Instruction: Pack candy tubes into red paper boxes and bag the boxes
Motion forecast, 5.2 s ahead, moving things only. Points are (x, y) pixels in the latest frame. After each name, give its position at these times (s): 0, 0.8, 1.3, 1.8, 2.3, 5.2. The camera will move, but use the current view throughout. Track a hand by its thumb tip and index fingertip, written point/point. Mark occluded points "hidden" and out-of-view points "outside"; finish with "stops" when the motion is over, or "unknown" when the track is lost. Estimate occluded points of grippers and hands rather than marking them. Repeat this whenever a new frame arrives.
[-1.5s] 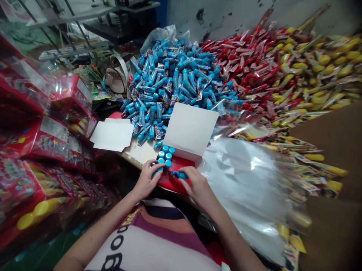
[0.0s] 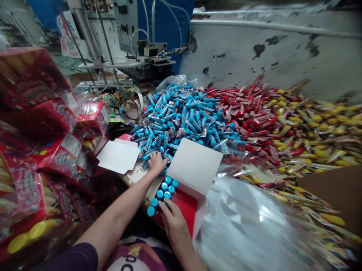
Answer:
blue candy tube: (162, 153) (166, 175) (169, 210) (172, 215) (166, 215) hidden
left hand: (167, 157)/(162, 155) (156, 183)/(156, 181) (152, 208)/(155, 205) (156, 206)/(161, 191) (157, 205)/(162, 192) unknown
right hand: (166, 212)/(159, 201) (174, 201)/(184, 181) (171, 214)/(174, 193) (168, 216)/(173, 205) (163, 217)/(167, 204) (214, 160)/(222, 153)

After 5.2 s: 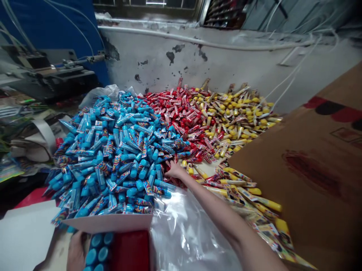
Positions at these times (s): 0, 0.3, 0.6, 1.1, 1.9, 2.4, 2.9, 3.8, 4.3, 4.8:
bunch of red candy tubes: (171, 163) (173, 162) (175, 165) (205, 223) outside outside outside outside outside outside
right hand: (163, 176)/(169, 163) (164, 170)/(169, 161) (172, 167)/(172, 158) (201, 229)/(191, 193) outside/(128, 257) outside outside unknown

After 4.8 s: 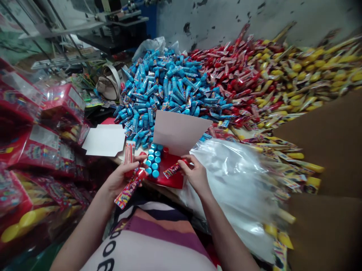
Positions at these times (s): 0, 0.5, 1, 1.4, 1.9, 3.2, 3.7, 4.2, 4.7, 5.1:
bunch of red candy tubes: (131, 175) (132, 175) (144, 167) (154, 168) (144, 154) (141, 158) (159, 155) (172, 154) (176, 153) (177, 154)
left hand: (140, 164)/(146, 157) (140, 162)/(147, 156) (146, 152)/(151, 144) (161, 162)/(163, 151) (158, 161)/(158, 153) (156, 166)/(151, 167) (156, 159)/(154, 159) (166, 159)/(168, 159) (168, 160)/(172, 160) (171, 161)/(172, 163)
right hand: (179, 160)/(180, 159) (159, 176)/(159, 171) (160, 182)/(158, 173) (162, 171)/(164, 156) (170, 177)/(174, 169) (187, 158)/(191, 151) (174, 155)/(169, 151) (173, 158)/(170, 154) (188, 162)/(186, 152) (185, 168)/(184, 157)

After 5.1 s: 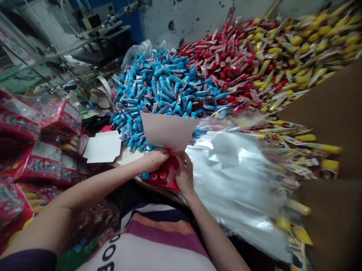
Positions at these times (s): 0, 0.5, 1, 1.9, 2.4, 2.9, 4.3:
bunch of red candy tubes: hidden hidden hidden (203, 120) (209, 117) (245, 121) (196, 190)
left hand: (163, 160)/(165, 162) (163, 159)/(163, 162) (162, 153)/(168, 153) (150, 149)/(152, 146) (144, 149)/(146, 147) (163, 146)/(168, 141) (165, 157)/(166, 156)
right hand: (180, 166)/(176, 154) (177, 166)/(173, 155) (211, 111)/(215, 103) (201, 129)/(200, 119) (209, 118)/(207, 117) (233, 112)/(234, 109) (189, 166)/(190, 162)

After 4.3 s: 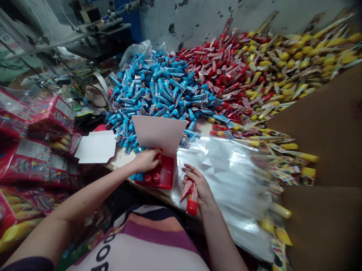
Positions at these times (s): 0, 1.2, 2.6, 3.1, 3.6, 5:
bunch of red candy tubes: (190, 194) (185, 194) (138, 146) (125, 151) (128, 151) (153, 163)
left hand: (161, 161)/(162, 159) (161, 164)/(159, 160) (129, 148)/(134, 147) (116, 153)/(121, 154) (118, 151)/(124, 153) (153, 198)/(158, 185)
right hand: (184, 170)/(185, 166) (180, 171)/(181, 167) (183, 167)/(181, 161) (159, 167)/(154, 166) (155, 167)/(149, 167) (148, 171)/(148, 170)

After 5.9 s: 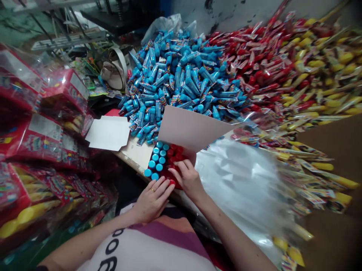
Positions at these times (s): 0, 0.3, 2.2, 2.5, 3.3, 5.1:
red candy tube: hidden hidden hidden (309, 135) (185, 165) (187, 163)
left hand: (167, 198)/(174, 185) (167, 197)/(174, 185) (179, 185)/(182, 168) (172, 184)/(180, 170) (173, 191)/(177, 177) (176, 170)/(180, 161)
right hand: (171, 168)/(172, 166) (169, 169)/(170, 170) (248, 125)/(250, 123) (320, 127)/(316, 130) (183, 164)/(184, 164) (321, 124)/(324, 124)

